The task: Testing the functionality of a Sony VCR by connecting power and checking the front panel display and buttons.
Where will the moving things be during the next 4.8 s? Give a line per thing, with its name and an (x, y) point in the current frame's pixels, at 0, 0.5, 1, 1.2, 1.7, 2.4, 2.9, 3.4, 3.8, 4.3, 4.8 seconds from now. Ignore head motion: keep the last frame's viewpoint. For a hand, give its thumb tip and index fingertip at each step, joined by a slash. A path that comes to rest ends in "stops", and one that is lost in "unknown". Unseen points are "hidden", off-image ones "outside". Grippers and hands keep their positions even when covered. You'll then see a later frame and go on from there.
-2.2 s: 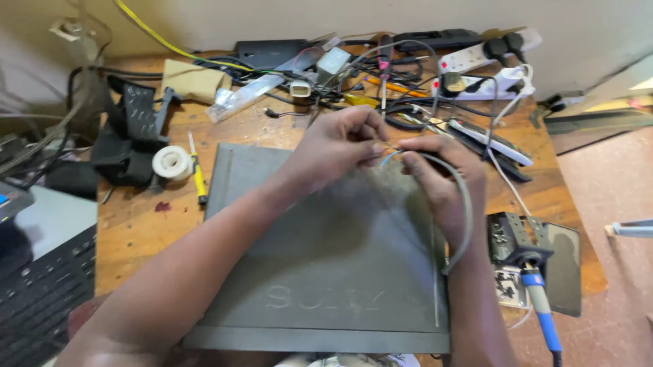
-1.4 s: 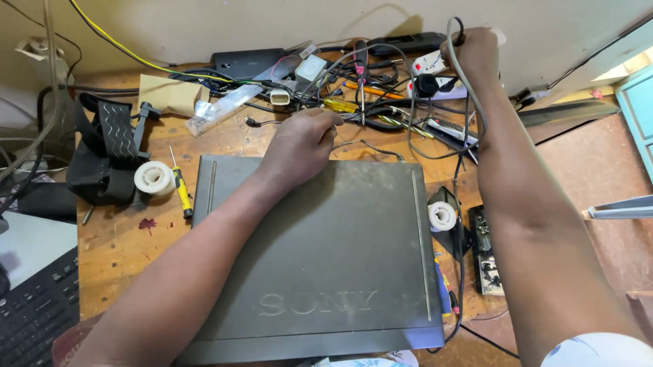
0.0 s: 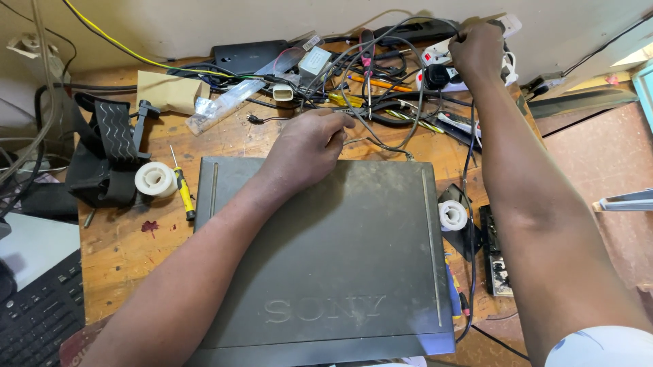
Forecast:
gray power cable: (413, 127) (413, 122) (418, 120) (417, 120) (417, 121) (418, 123) (418, 123) (418, 123) (420, 122) stops
left hand: (338, 133)/(353, 125) (288, 169)/(306, 168) (269, 164)/(289, 161) (270, 168)/(290, 164) stops
right hand: (461, 40)/(467, 56) (456, 48)/(443, 50) (462, 52)/(446, 55) (459, 52)/(448, 55) (461, 50)/(445, 55) (448, 50)/(453, 44) (447, 51)/(456, 47) (452, 50)/(461, 47) (443, 50)/(443, 50) (448, 59)/(444, 54) (461, 54)/(449, 59)

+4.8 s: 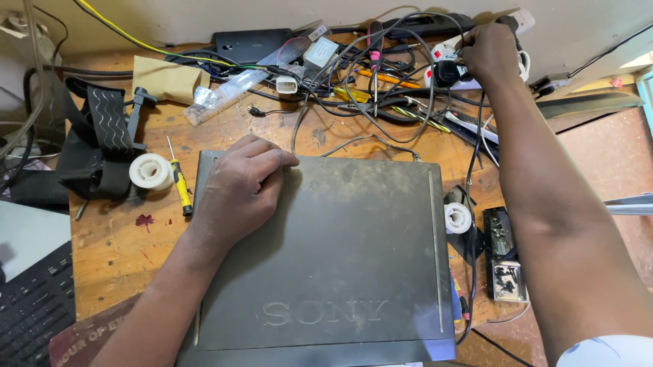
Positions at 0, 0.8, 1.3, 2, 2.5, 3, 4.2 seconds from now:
gray Sony VCR: (320, 259) (320, 259) (320, 259) (320, 259) (328, 252) (329, 363) (326, 365)
gray power cable: (428, 115) (428, 115) (427, 115) hidden hidden outside outside
left hand: (275, 166)/(296, 164) (277, 165)/(296, 165) (277, 165)/(298, 164) (276, 167)/(293, 165) (209, 203)/(185, 215) (196, 322)/(193, 309) outside/(168, 352)

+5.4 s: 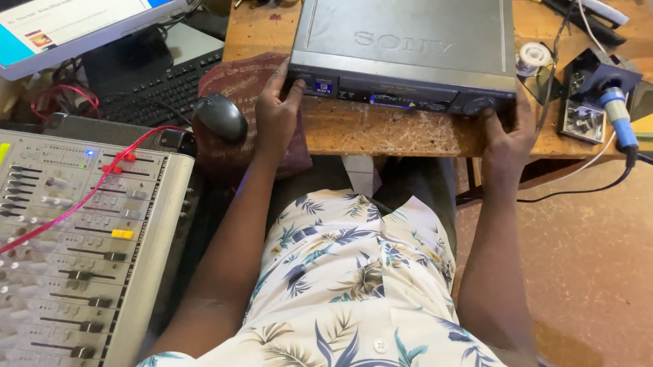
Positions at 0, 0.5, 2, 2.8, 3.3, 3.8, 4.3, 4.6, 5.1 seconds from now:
gray Sony VCR: (404, 51) (404, 52) outside (426, 8) (429, 15) stops
left hand: (302, 82)/(287, 60) (296, 75)/(286, 57) (294, 1)/outside (307, 15)/outside (304, 18)/outside (298, 29)/outside (298, 35)/outside (299, 37)/outside (303, 43)/outside
right hand: (487, 110)/(511, 78) (502, 89)/(517, 73) (520, 37)/outside (569, 37)/(567, 20) (562, 38)/(579, 23) (564, 42)/(573, 28) (564, 42)/(557, 20) stops

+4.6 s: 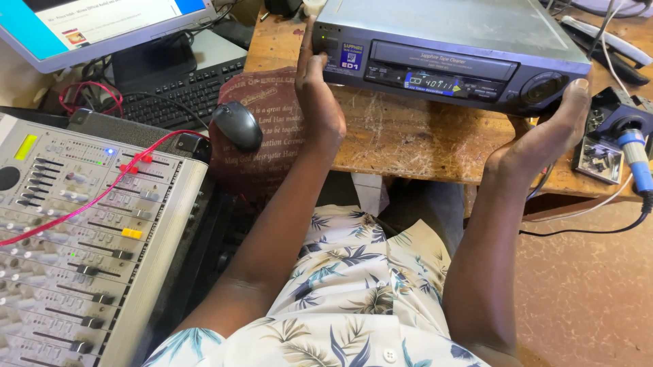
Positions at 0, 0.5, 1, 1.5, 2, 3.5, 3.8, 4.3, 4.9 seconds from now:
left hand: (319, 59)/(309, 18) (322, 65)/(310, 20) (324, 73)/(309, 24) (327, 70)/(309, 23) (326, 72)/(310, 24) (358, 79)/(309, 26) (362, 71)/(310, 27) stops
right hand: (582, 88)/(577, 63) (583, 90)/(577, 66) (583, 92)/(579, 68) (583, 92)/(573, 67) (582, 91)/(583, 66) (523, 101)/(586, 80) (476, 104)/(592, 78) (479, 97)/(592, 75) (493, 109)/(598, 70)

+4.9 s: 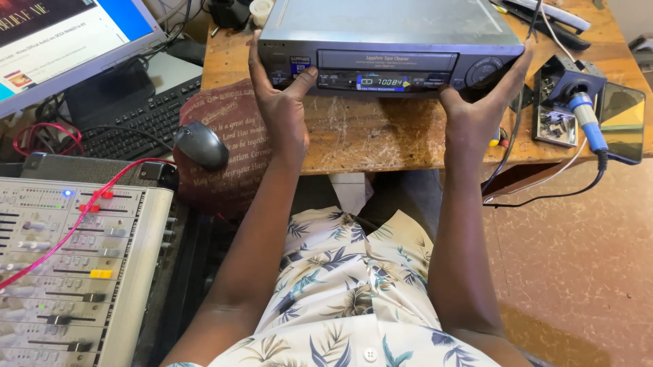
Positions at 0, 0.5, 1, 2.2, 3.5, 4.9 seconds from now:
left hand: (315, 68)/(254, 32) (316, 68)/(254, 31) (315, 69)/(254, 32) (314, 70)/(256, 32) (314, 69)/(255, 33) (311, 88)/(258, 52)
right hand: (446, 92)/(536, 41) (445, 89)/(537, 39) (415, 75)/(534, 47) (426, 87)/(534, 46) (420, 83)/(532, 45) (400, 90)/(512, 71)

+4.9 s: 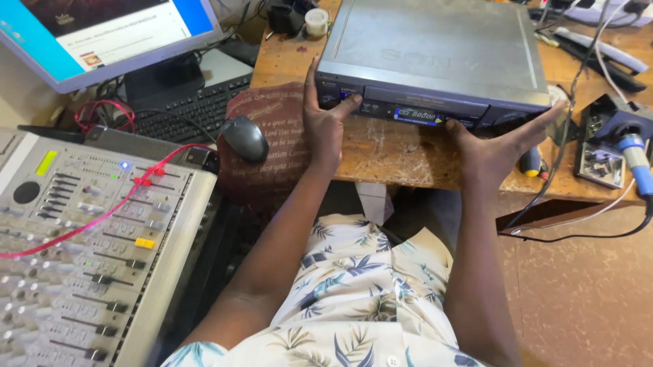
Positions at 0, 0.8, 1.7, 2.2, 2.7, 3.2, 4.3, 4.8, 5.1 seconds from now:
gray Sony VCR: (431, 65) (425, 76) (427, 87) stops
left hand: (359, 98)/(315, 59) (331, 103)/(316, 73) (330, 107)/(316, 76) (330, 105)/(316, 79) (329, 107)/(316, 77) stops
right hand: (446, 110)/(564, 105) (488, 145)/(533, 110) stops

